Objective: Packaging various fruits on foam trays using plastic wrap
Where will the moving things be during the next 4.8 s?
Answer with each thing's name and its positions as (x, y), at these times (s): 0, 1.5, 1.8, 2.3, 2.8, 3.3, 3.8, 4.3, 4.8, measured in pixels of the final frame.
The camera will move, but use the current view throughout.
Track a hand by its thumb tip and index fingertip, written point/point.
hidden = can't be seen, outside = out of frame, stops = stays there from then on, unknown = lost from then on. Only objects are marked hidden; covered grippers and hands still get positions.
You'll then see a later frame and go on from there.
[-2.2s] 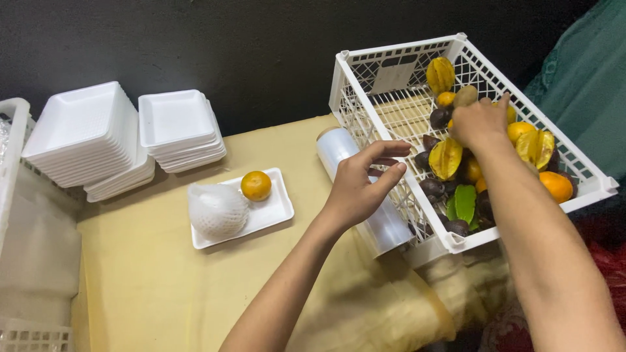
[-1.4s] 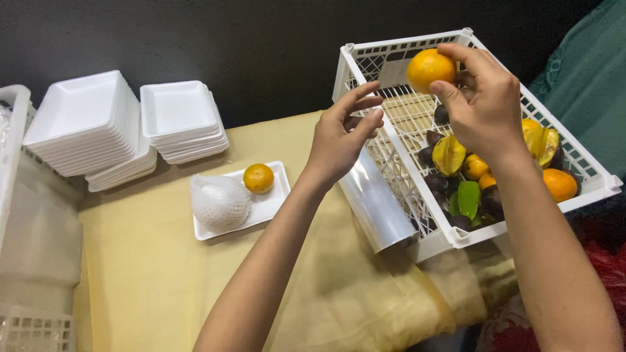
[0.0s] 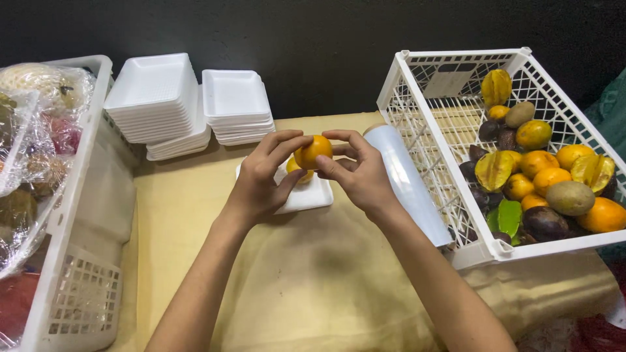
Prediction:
orange: (313, 153) (307, 189) stops
roll of plastic wrap: (409, 186) (409, 186) (409, 186) (409, 186) (397, 189) (376, 195) (375, 195) (373, 177) (369, 176)
left hand: (306, 170)/(311, 139) (298, 206)/(298, 177) (301, 204)/(302, 175) (346, 181)/(321, 129) (376, 194)/(353, 144) (366, 188)/(341, 150) (363, 186)/(343, 155) (352, 156)/(331, 137) (338, 152)/(319, 134)
right hand: (319, 158)/(326, 132) (314, 205)/(308, 181) (312, 203)/(309, 176) (395, 158)/(405, 121) (382, 181)/(401, 138) (379, 176)/(384, 153) (378, 177)/(391, 149) (374, 183)/(406, 138) (364, 187)/(402, 143)

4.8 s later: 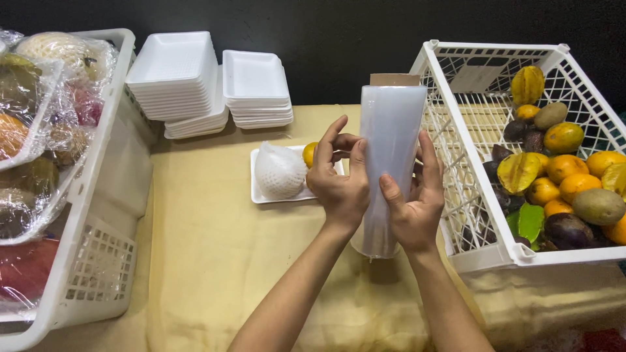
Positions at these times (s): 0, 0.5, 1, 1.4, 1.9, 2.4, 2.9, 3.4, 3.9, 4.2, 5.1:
roll of plastic wrap: (389, 166) (384, 166) (383, 168) (379, 165) (386, 161) (388, 162) (381, 168) (385, 174) (378, 177) (375, 179) (395, 184)
left hand: (362, 139)/(343, 118) (356, 153)/(328, 134) (355, 156)/(347, 148) (350, 153)/(342, 144) (360, 170)/(346, 148) (343, 167)/(348, 171) (335, 165)/(352, 141) (331, 165)/(340, 135) (319, 163)/(327, 133) (303, 155)/(311, 121) (304, 175)/(308, 158)
right hand: (385, 176)/(429, 134) (373, 184)/(423, 143) (371, 189)/(428, 138) (371, 185)/(430, 127) (377, 174)/(431, 121) (369, 169)/(438, 109) (370, 185)/(424, 111) (370, 187)/(426, 115) (379, 184)/(420, 118) (380, 177)/(414, 121) (377, 183)/(433, 91)

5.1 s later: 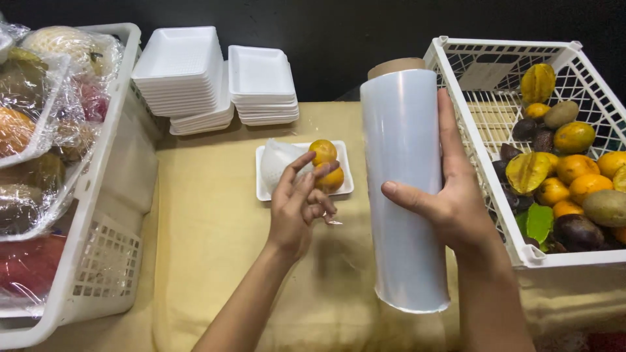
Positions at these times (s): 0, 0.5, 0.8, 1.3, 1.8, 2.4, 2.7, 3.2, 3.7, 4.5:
roll of plastic wrap: (406, 186) (403, 198) (419, 196) (426, 185) (400, 180) (376, 171) (373, 175) (375, 168) (354, 175) (398, 143)
left hand: (311, 175)/(315, 157) (339, 156)/(361, 132) (370, 167)/(357, 134) (311, 152)/(321, 149) (297, 154)/(311, 134) (258, 110)/(276, 87) (255, 92)/(274, 67) (221, 72)/(239, 50) (176, 69)/(191, 45) (173, 134)/(180, 112)
right hand: (387, 184)/(446, 90) (401, 190)/(448, 80) (421, 184)/(464, 77) (415, 169)/(478, 86) (390, 162)/(438, 93) (383, 164)/(425, 98) (390, 164)/(414, 112) (407, 161)/(352, 150) (388, 176)/(389, 123) (389, 152)/(407, 96)

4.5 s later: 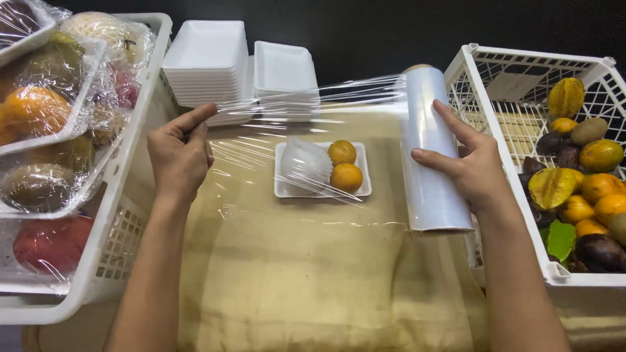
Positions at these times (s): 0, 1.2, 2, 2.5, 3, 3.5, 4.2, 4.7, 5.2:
roll of plastic wrap: (433, 149) (416, 165) (419, 162) (416, 164) (409, 163) stops
left hand: (202, 125)/(210, 103) (213, 143)/(225, 123) (209, 154)/(226, 131) (226, 161)/(240, 147) (269, 143)/(252, 114) (308, 154)/(272, 143) (314, 158)/(271, 130) (308, 155)/(269, 123) (303, 151)/(278, 127)
right hand: (416, 157)/(438, 101) (409, 160)/(422, 133) (405, 166)/(414, 140) (401, 163)/(407, 141) (390, 140)/(397, 112) (357, 146)/(372, 141) (354, 162)/(364, 139) stops

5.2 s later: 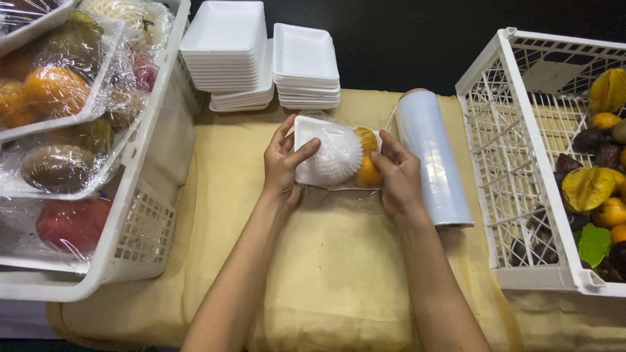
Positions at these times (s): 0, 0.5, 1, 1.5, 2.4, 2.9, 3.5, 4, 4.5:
orange: (369, 171) (367, 172) (369, 169) (387, 157) (342, 155) (358, 158) (358, 165) (348, 164) (351, 166)
white foam tray with fruit: (339, 156) (341, 159) (338, 155) (351, 147) (299, 141) (315, 149) (313, 153) (301, 146) (299, 144)
roll of plastic wrap: (433, 158) (433, 158) (433, 158) (438, 161) (303, 208) (286, 216) (283, 218) (283, 218) (275, 212)
left hand: (321, 142)/(296, 115) (344, 153)/(296, 108) (326, 140)/(306, 117) (321, 128)/(311, 109) (234, 124)/(247, 108) (251, 145)/(248, 111) (212, 146)/(264, 122) (208, 165)/(266, 136) (257, 200)/(258, 172)
right hand: (372, 157)/(382, 132) (372, 157)/(380, 132) (407, 142)/(413, 110) (430, 145)/(442, 119) (326, 174)/(318, 159) (334, 167)/(310, 161) (359, 133)/(377, 100) (353, 132)/(368, 105) (354, 132)/(366, 105)

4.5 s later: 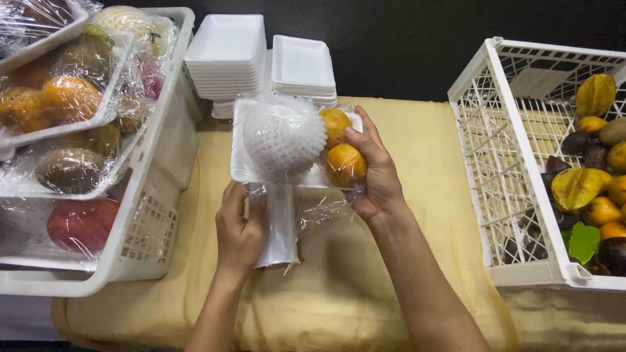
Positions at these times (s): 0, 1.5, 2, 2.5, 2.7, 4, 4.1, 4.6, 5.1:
orange: (346, 164) (392, 179) (404, 182) (417, 180) (426, 184) hidden hidden hidden hidden
white foam tray with fruit: (297, 145) (348, 162) (359, 164) (374, 169) (383, 175) (333, 168) (334, 169) (323, 175) (312, 180)
roll of plastic wrap: (275, 207) (253, 196) (252, 198) (237, 199) (239, 192) (302, 138) (306, 137) (324, 145) (347, 150)
left hand: (257, 197)/(259, 171) (268, 206)/(236, 164) (273, 215)/(227, 177) (231, 201)/(211, 189) (225, 196)/(216, 183) (273, 148)/(277, 123) (281, 143)/(284, 122) (304, 149)/(303, 129) (312, 166)/(314, 128)
right hand: (348, 131)/(359, 108) (392, 149)/(396, 126) (406, 151)/(409, 125) (415, 153)/(420, 124) (421, 160)/(430, 128) (312, 179)/(336, 145) (314, 177)/(343, 147) (305, 126)/(344, 92) (342, 137)/(369, 95)

